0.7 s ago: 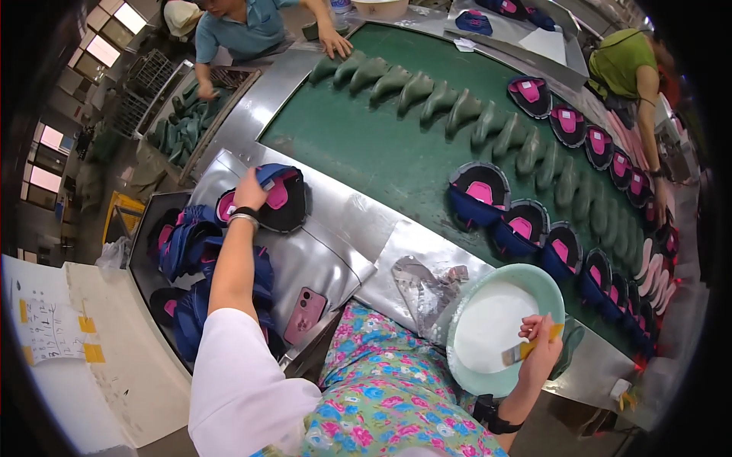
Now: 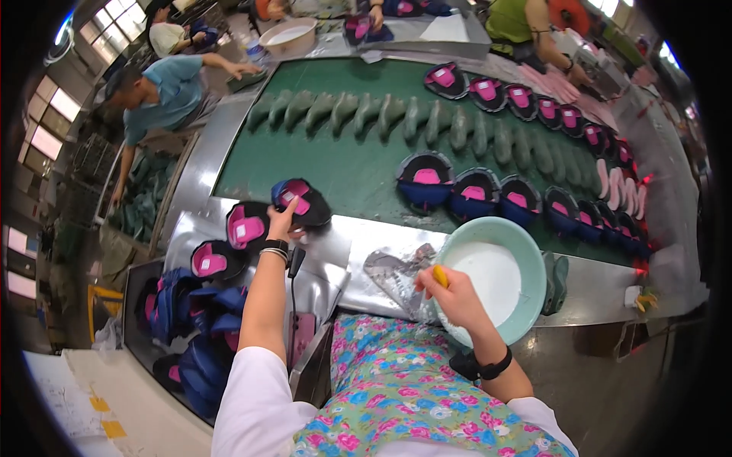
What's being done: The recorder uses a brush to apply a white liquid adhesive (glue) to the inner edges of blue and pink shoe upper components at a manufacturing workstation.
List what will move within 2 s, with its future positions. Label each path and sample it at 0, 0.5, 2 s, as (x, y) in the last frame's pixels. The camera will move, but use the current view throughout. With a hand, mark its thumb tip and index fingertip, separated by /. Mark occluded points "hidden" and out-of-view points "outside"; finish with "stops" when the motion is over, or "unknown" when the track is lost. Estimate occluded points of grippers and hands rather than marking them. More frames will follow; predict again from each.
blue and pink shoe upper: (301, 205) (386, 197) (396, 325)
yellow-handled glue brush: (436, 286) (448, 266) (509, 297)
left hand: (296, 200)/(273, 205) (358, 227)/(352, 188) (379, 335)/(381, 317)
right hand: (423, 275)/(422, 285) (426, 243)/(420, 235) (505, 302)/(508, 294)

